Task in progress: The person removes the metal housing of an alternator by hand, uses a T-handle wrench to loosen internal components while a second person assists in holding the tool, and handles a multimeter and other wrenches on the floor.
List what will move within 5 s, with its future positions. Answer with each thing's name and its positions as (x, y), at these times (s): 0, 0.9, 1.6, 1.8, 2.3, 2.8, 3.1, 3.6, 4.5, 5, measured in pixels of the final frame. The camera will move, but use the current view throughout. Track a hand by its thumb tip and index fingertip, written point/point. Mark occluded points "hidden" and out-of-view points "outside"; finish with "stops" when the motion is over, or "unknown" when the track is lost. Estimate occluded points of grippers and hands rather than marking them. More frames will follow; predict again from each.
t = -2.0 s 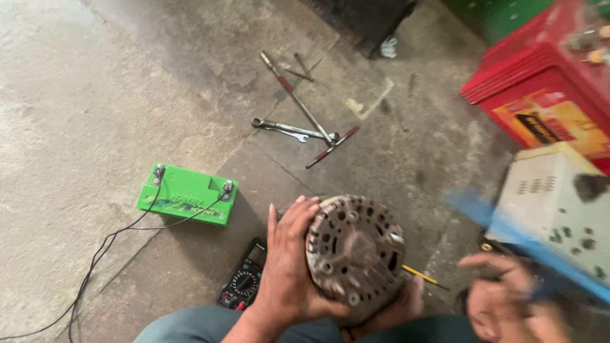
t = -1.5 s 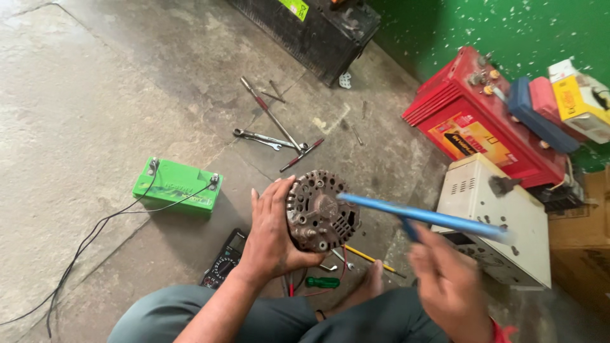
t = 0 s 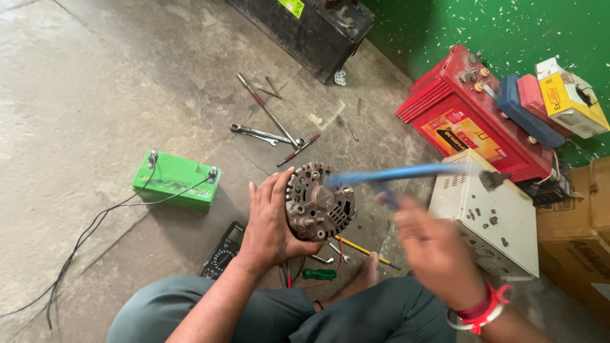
blue T-handle wrench: (388, 189) (367, 195) (381, 195) (349, 208) (393, 177) (349, 226) (385, 181) (405, 180) (400, 169) (399, 170)
alternator body with bearing and regulator: hidden hidden hidden hidden hidden hidden hidden (324, 227) (339, 230) (333, 228)
left hand: (319, 246)/(286, 169) (318, 243)/(285, 170) (319, 243)/(282, 171) (318, 242)/(281, 171) (321, 244)/(279, 172) (318, 243)/(279, 174) (317, 250)/(282, 172) (313, 252)/(273, 147) (313, 252)/(325, 163) (303, 250)/(320, 147)
right hand: (401, 217)/(389, 197) (385, 219)/(374, 207) (390, 219)/(374, 195) (373, 231)/(362, 209) (400, 195)/(399, 189) (359, 236)/(360, 236) (390, 195)/(391, 196) (402, 198)/(388, 190) (406, 196)/(390, 184) (403, 200)/(401, 183)

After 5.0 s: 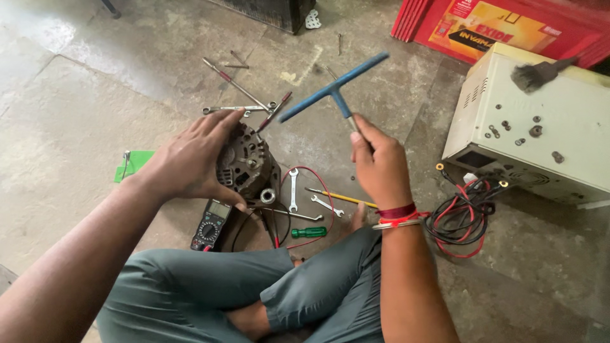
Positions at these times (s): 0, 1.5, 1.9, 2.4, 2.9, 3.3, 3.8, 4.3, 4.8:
perforated metal alternator housing: (242, 160) (245, 169) (243, 171) (244, 172) (223, 168) (216, 168) (217, 169) (232, 167) (196, 159)
blue T-handle wrench: (340, 101) (301, 82) (312, 76) (312, 125) (342, 166) (354, 186) (355, 192) (221, 185) (221, 185)
alternator body with bearing and regulator: (266, 184) (257, 203) (256, 205) (254, 209) (230, 206) (219, 209) (226, 210) (242, 208) (210, 200)
left hand: (241, 209)/(236, 106) (187, 162)/(216, 140) (191, 163)/(216, 139) (190, 160)/(217, 139) (208, 182)/(202, 140) (195, 182)/(193, 145) (235, 217)/(185, 149) (241, 205)/(189, 145) (213, 206)/(153, 139)
right hand: (354, 135)/(354, 114) (355, 112)/(345, 89) (363, 114)/(353, 92) (368, 141)/(353, 121) (374, 182)/(377, 177) (387, 196)/(388, 194) (388, 209)/(390, 203) (255, 135)/(255, 135) (239, 119)/(232, 119)

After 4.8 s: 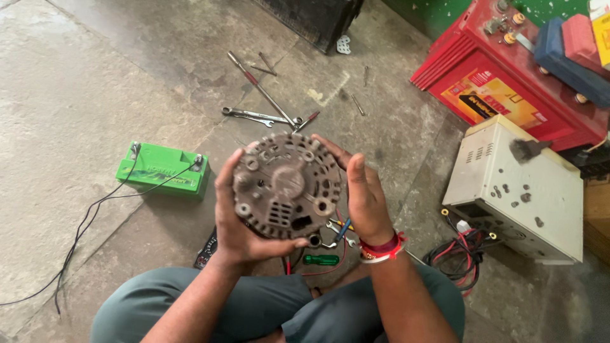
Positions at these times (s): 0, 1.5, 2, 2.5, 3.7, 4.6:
perforated metal alternator housing: (286, 185) (208, 146) (220, 148) stops
alternator body with bearing and regulator: (307, 238) (292, 202) stops
left hand: (305, 243)/(237, 150) (154, 177)/(217, 143) (165, 178)/(221, 144) (160, 180)/(222, 142) (161, 175)/(222, 142) (163, 175)/(222, 143)
right hand: (358, 158)/(317, 143) (326, 169)/(317, 163) (327, 166)/(314, 162) (328, 169)/(318, 162) (341, 206)/(327, 171) (337, 190)/(328, 171)

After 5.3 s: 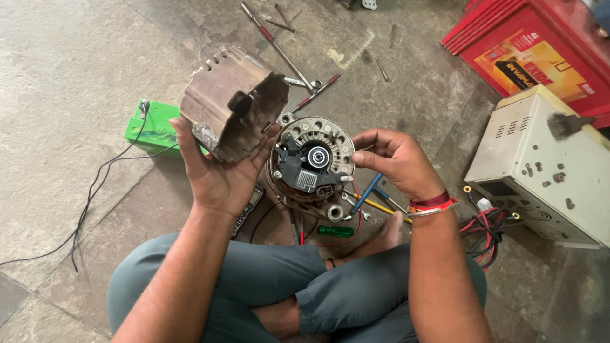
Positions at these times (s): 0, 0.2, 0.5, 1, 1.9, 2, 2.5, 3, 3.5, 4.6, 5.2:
perforated metal alternator housing: (234, 103) (234, 104) (234, 104) (248, 109) (284, 138) (274, 132) (214, 95) (225, 124) (220, 114) (200, 107) (222, 116)
alternator body with bearing and regulator: (312, 166) (311, 166) (310, 166) (310, 165) (320, 188) (317, 175) (314, 160) (314, 160) (314, 150) (312, 173) (305, 176)
curved white insulating strip: hidden hidden hidden hidden hidden hidden (382, 106) (346, 126) (373, 124) stops
left hand: (173, 129)/(232, 102) (175, 128)/(237, 106) (172, 132)/(236, 105) (195, 136)/(232, 105) (268, 183)/(241, 109) (247, 171)/(240, 109) (176, 130)/(195, 103) (192, 123)/(199, 106) (187, 142)/(204, 100) (157, 145)/(188, 108) (175, 159)/(205, 108)
right hand: (357, 157)/(351, 144) (356, 158)/(351, 145) (354, 159)/(351, 148) (354, 158)/(351, 147) (353, 157)/(349, 146) (352, 157)/(348, 145) (376, 128)/(375, 124) (349, 135)/(363, 132) (326, 117)/(307, 106) (294, 192)/(306, 109) (296, 195)/(299, 110)

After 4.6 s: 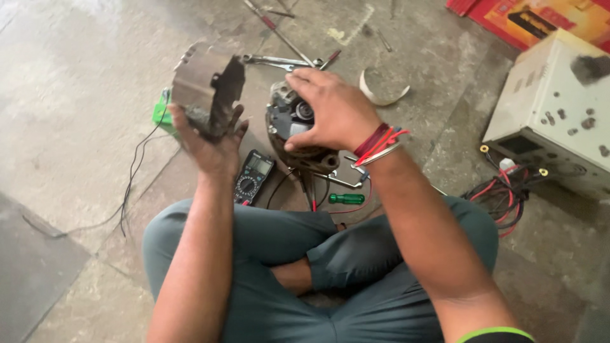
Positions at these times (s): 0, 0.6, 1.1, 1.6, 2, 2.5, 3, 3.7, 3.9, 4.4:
perforated metal alternator housing: (208, 88) (222, 89) (223, 91) (176, 86) (184, 86) (211, 83) (239, 92) (223, 95) (197, 90) (258, 104)
left hand: (173, 115)/(202, 94) (184, 120)/(212, 88) (187, 128)/(189, 87) (120, 117)/(190, 80) (124, 116)/(190, 79) (163, 121)/(204, 80) (247, 147)/(187, 89) (205, 134)/(182, 93) (171, 132)/(183, 91) (270, 153)/(205, 98)
right hand: (288, 148)/(290, 74) (289, 149)/(282, 74) (370, 87)/(369, 66) (378, 83)/(369, 77) (366, 93)/(359, 89) (371, 90)/(364, 86) (374, 87)/(367, 83) (362, 114)/(365, 106) (348, 132)/(354, 121) (342, 105)/(347, 91)

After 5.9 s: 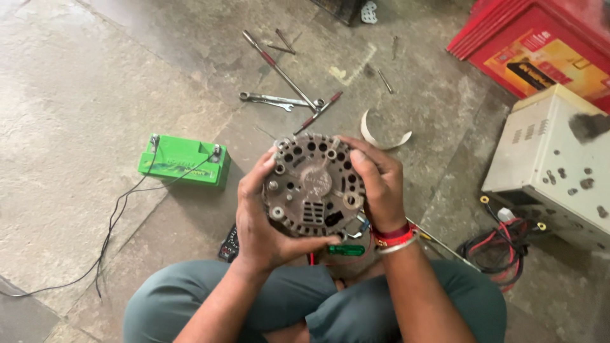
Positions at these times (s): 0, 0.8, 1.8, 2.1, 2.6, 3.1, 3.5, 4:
left hand: (338, 239)/(265, 161) (328, 240)/(264, 152) (338, 231)/(261, 165) (334, 223)/(257, 164) (331, 223)/(259, 165) (293, 198)/(268, 176) (288, 193)/(267, 175) (289, 196)/(268, 177)
right hand: (357, 156)/(341, 143) (361, 161)/(342, 145) (354, 158)/(333, 149) stops

